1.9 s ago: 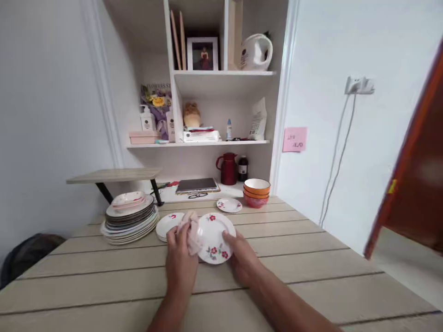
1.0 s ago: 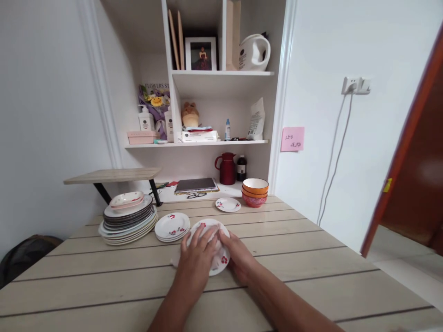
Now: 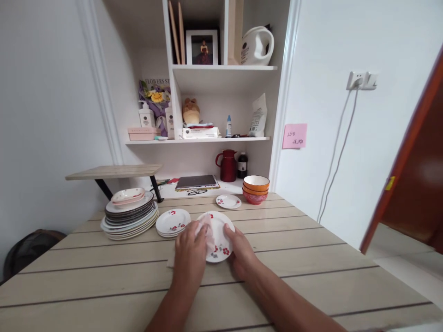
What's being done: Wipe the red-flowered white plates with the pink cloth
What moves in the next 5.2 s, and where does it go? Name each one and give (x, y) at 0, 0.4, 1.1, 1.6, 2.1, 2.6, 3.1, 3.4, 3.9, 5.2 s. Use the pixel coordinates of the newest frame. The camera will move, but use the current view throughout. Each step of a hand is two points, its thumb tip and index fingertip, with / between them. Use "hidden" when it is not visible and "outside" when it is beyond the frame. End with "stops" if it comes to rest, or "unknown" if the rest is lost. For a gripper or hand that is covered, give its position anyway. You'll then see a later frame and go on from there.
red-flowered white plate: (215, 237) (213, 238) (217, 238) (214, 229) (209, 231) (218, 229) (206, 229) (214, 230) (207, 230) (213, 230)
pink cloth: (207, 233) (195, 227) (196, 252) (201, 250) (193, 249) (202, 248) (192, 249) (198, 248) (193, 249) (198, 252)
left hand: (202, 239)/(207, 227) (194, 233)/(195, 223) (209, 237)/(207, 235) (210, 234)/(206, 229) (197, 229)/(196, 227) (212, 232)/(208, 230) (198, 228)/(196, 225) (206, 231)/(204, 227) (197, 226)/(197, 225) (204, 231)/(203, 227)
right hand: (222, 224)/(218, 223) (220, 225)/(217, 224) (220, 229)/(217, 223) (220, 226)/(221, 216) (216, 233)/(214, 218) (226, 222)/(226, 212) (216, 231)/(216, 216) (219, 226)/(219, 216) (217, 230)/(215, 217) (215, 231)/(215, 220)

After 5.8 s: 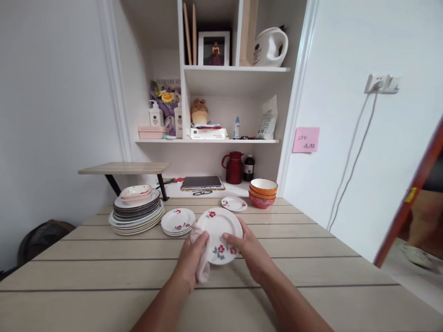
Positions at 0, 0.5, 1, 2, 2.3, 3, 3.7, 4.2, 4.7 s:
red-flowered white plate: (219, 236) (220, 229) (223, 240) (220, 238) (214, 231) (227, 245) (218, 229) (226, 244) (220, 229)
left hand: (210, 232)/(209, 229) (215, 234)/(215, 231) (213, 235)/(214, 232) (211, 233)/(211, 230) (207, 230)/(205, 226) (220, 243)/(220, 239) (215, 234)/(215, 230) (219, 240)/(219, 237) (220, 240)/(216, 231)
right hand: (224, 234)/(223, 218) (229, 223)/(225, 220) (230, 225)/(227, 216) (230, 225)/(228, 214) (223, 230)/(222, 219) (233, 228)/(230, 217) stops

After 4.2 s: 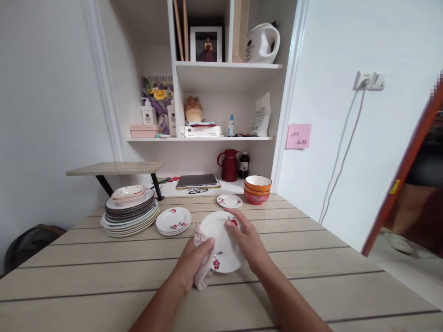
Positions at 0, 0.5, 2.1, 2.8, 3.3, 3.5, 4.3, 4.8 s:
red-flowered white plate: (221, 242) (215, 227) (222, 244) (213, 227) (216, 237) (205, 226) (201, 225) (215, 233)
right hand: (227, 222)/(226, 211) (226, 223)/(226, 213) (227, 224)/(224, 214) (225, 222)/(223, 214) (225, 222)/(222, 217) (217, 230)/(218, 217) (213, 232)/(217, 217) (228, 220)/(224, 213)

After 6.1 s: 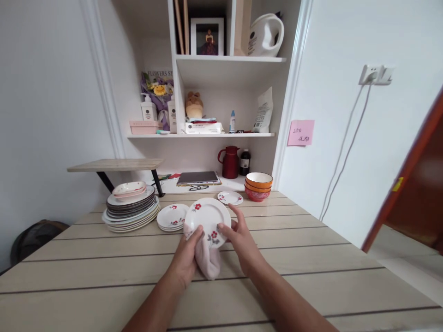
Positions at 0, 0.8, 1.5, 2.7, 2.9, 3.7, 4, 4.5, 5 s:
red-flowered white plate: (208, 223) (218, 235) (214, 227) (217, 245) (217, 263) (215, 248) (218, 242) (223, 235) (222, 238)
pink cloth: (206, 254) (209, 266) (215, 261) (211, 276) (198, 294) (198, 294) (198, 294) (198, 292) (197, 230)
left hand: (207, 226)/(205, 218) (215, 235)/(215, 229) (213, 231)/(214, 224) (210, 230)/(211, 230) (205, 228)/(205, 235) (179, 210)/(187, 216) (192, 220)/(189, 223) (192, 294)/(187, 275) (195, 238)/(200, 228)
right hand: (220, 224)/(226, 206) (225, 218)/(223, 220) (225, 219)/(223, 213) (220, 228)/(216, 223) (213, 240)/(209, 230) (216, 227)/(216, 225) (222, 223)/(223, 220) (227, 221)/(228, 218) (225, 221)/(226, 220)

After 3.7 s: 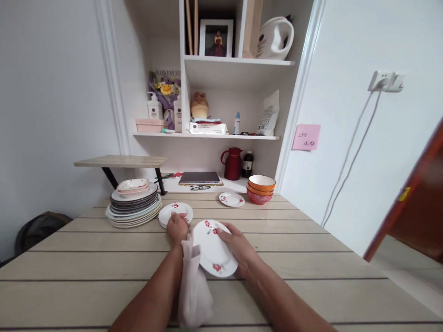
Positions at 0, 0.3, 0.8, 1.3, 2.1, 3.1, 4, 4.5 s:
red-flowered white plate: (215, 248) (219, 242) (224, 236) (223, 239) (224, 240) (223, 241) (222, 243) (222, 239)
pink cloth: (193, 286) (193, 286) (200, 290) (201, 229) (207, 232) (214, 232) (207, 239) (214, 248)
left hand: (181, 209)/(189, 216) (194, 220)/(191, 222) (192, 293)/(188, 274) (196, 238)/(202, 228) (198, 243)/(199, 230) (203, 240)/(196, 214) (194, 231)/(194, 234) (203, 240)/(206, 236)
right hand: (217, 227)/(217, 226) (224, 224)/(224, 221) (228, 222)/(230, 220) (227, 223)/(228, 221) (228, 221)/(228, 221) (231, 224)/(228, 221) (228, 224)/(227, 223) (231, 220)/(229, 219)

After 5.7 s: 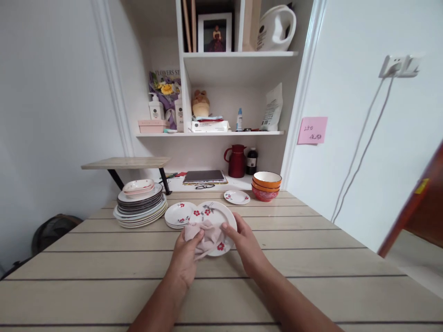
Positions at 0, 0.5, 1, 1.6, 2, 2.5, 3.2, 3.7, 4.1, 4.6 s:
red-flowered white plate: (213, 229) (229, 250) (201, 228) (226, 252) (211, 231) (228, 249) (220, 232) (223, 246) (220, 241) (218, 240)
pink cloth: (204, 239) (220, 250) (193, 231) (215, 251) (203, 237) (224, 263) (218, 247) (214, 258) (213, 250) (193, 230)
left hand: (206, 230)/(199, 223) (221, 245)/(213, 231) (196, 227)/(190, 222) (218, 242)/(210, 229) (206, 231)/(197, 221) (227, 252)/(223, 238) (220, 237)/(215, 226) (219, 247)/(219, 237) (216, 238)/(208, 226) (193, 233)/(197, 221)
right hand: (223, 224)/(220, 213) (228, 226)/(226, 232) (212, 234)/(210, 220) (228, 223)/(222, 224) (223, 226)/(219, 217) (232, 220)/(225, 220) (226, 222)/(223, 222) (226, 231)/(225, 235) (225, 227)/(222, 222) (226, 227)/(224, 223)

